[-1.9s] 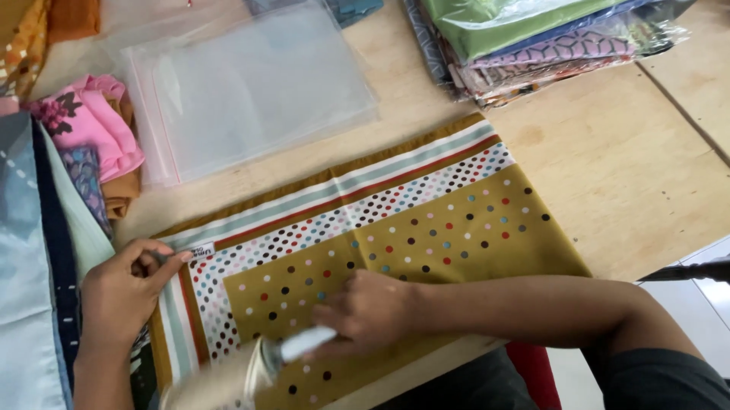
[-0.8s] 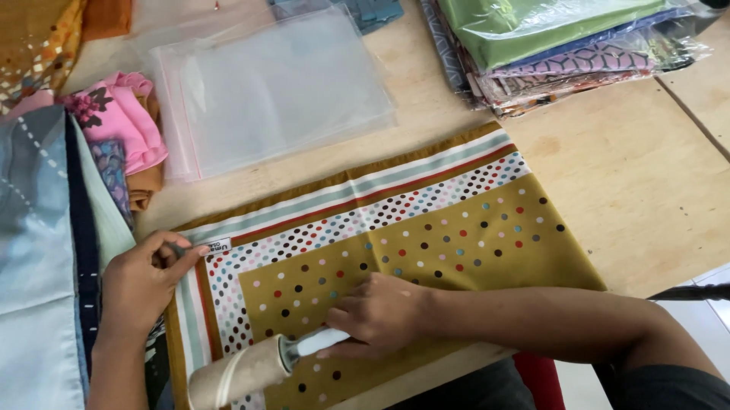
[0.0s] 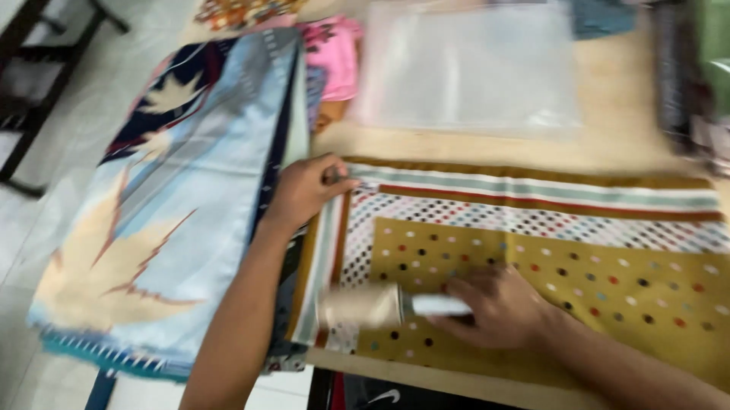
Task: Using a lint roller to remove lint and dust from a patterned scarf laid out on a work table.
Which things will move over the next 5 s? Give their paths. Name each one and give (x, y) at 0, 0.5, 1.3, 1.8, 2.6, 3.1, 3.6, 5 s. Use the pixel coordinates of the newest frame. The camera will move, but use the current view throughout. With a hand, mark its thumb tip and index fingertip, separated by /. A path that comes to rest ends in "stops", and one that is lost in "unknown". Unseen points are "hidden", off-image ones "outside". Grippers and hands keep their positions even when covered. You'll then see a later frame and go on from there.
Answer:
lint roller with beige roll and white handle: (386, 305) (383, 359) (387, 341) (391, 334) (384, 361) (387, 344) (559, 128) (477, 181)
left hand: (357, 184)/(340, 177) (356, 183)/(338, 180) (356, 184)/(339, 179) (356, 185)/(338, 179) (353, 184)/(340, 176) (354, 180)/(341, 175) (429, 206)/(406, 235) (644, 396)/outside
right hand: (430, 316)/(454, 304) (425, 343)/(448, 329) (435, 330)/(453, 318) (441, 323)/(454, 305) (432, 345)/(455, 323) (441, 334)/(457, 305) (551, 186)/(527, 192) (524, 145)/(524, 175)

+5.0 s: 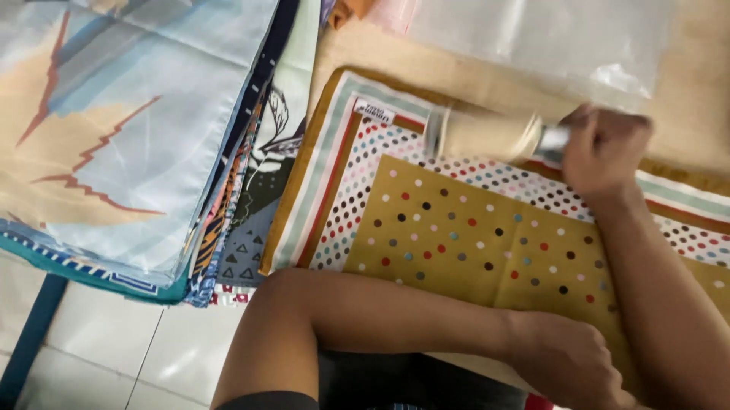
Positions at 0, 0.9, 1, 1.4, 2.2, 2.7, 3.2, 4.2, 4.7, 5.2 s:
lint roller with beige roll and white handle: (511, 137) (486, 163) (485, 120) (493, 147) (489, 161) (485, 164) (491, 135) (512, 101) (491, 133) (486, 152)
left hand: (612, 391)/(611, 405) (597, 393)/(601, 398) (591, 395)/(600, 401) (601, 406)/(592, 398) (605, 401)/(582, 390) (608, 405)/(578, 388) (616, 407)/(586, 389) (625, 409)/(591, 390) stops
right hand: (585, 106)/(567, 143) (561, 110)/(567, 155) (571, 97)/(567, 145) (573, 106)/(570, 148) (573, 118)/(563, 139) (568, 110)/(562, 150) (577, 102)/(566, 143) (599, 96)/(580, 138) (584, 104)/(569, 145) (571, 110)/(558, 143)

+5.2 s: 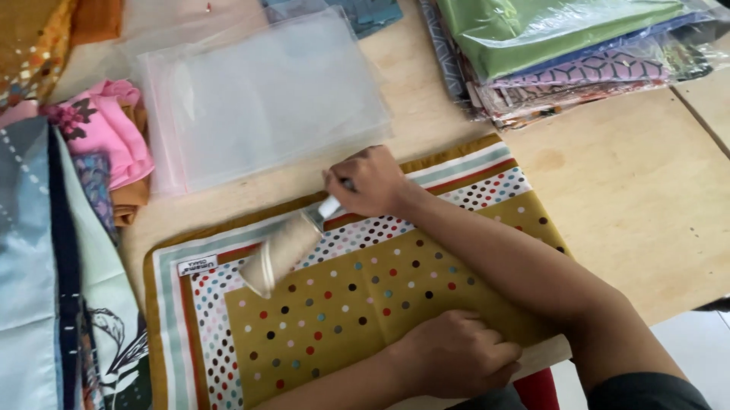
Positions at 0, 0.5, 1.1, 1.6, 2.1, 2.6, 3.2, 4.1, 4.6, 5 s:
lint roller with beige roll and white handle: (295, 237) (290, 231) (288, 225) (300, 240) (287, 216) (290, 219) (291, 225) (301, 235) (291, 233) (291, 231)

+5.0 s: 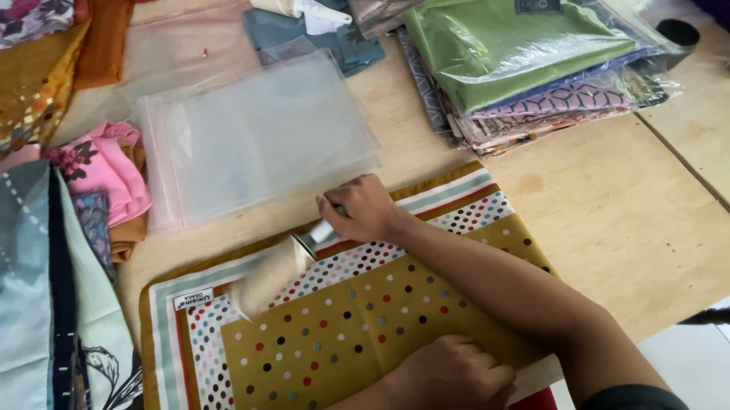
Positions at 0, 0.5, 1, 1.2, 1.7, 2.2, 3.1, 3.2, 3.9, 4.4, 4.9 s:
lint roller with beige roll and white handle: (286, 261) (302, 279) (295, 272) (290, 258) (292, 273) (290, 261) (280, 248) (293, 265) (280, 247) (294, 274) (282, 253)

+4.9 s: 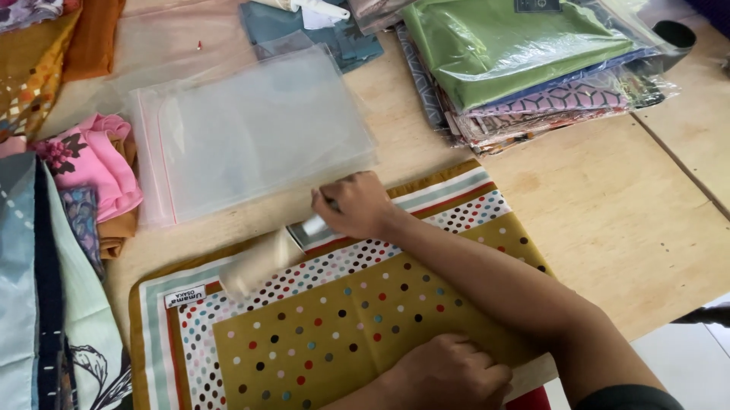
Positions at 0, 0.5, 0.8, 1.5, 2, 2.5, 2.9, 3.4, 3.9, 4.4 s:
lint roller with beige roll and white handle: (277, 251) (270, 234) (281, 248) (290, 271) (275, 237) (278, 249) (283, 259) (328, 162) (393, 165) (419, 259)
right hand: (315, 196)/(333, 218) (317, 189)/(335, 213) (318, 192)/(338, 218) (315, 199)/(338, 222) (316, 191)/(333, 216) (317, 194)/(337, 217) (316, 196)/(338, 218) (373, 146)/(384, 177) (441, 159)/(458, 195) (438, 198)/(465, 225)

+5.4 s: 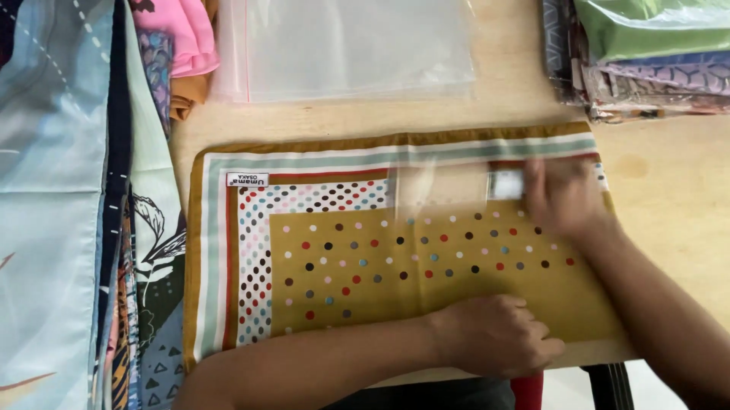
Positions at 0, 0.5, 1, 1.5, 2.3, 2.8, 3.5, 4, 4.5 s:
lint roller with beige roll and white handle: (468, 187) (427, 213) (453, 161) (455, 245) (454, 205) (484, 159) (478, 187) (486, 140) (487, 136)
left hand: (535, 345)/(523, 355) (538, 345)/(525, 356) (555, 357)/(530, 359) (563, 359)/(535, 359) (560, 366)/(534, 362) stops
right hand: (529, 165)/(526, 195) (496, 186)/(492, 202) (523, 163)/(527, 193) (523, 184)/(524, 210) (526, 161)/(533, 192) (560, 138)/(555, 176) (552, 142)/(557, 180) (563, 129)/(548, 165) (565, 129)/(552, 166)

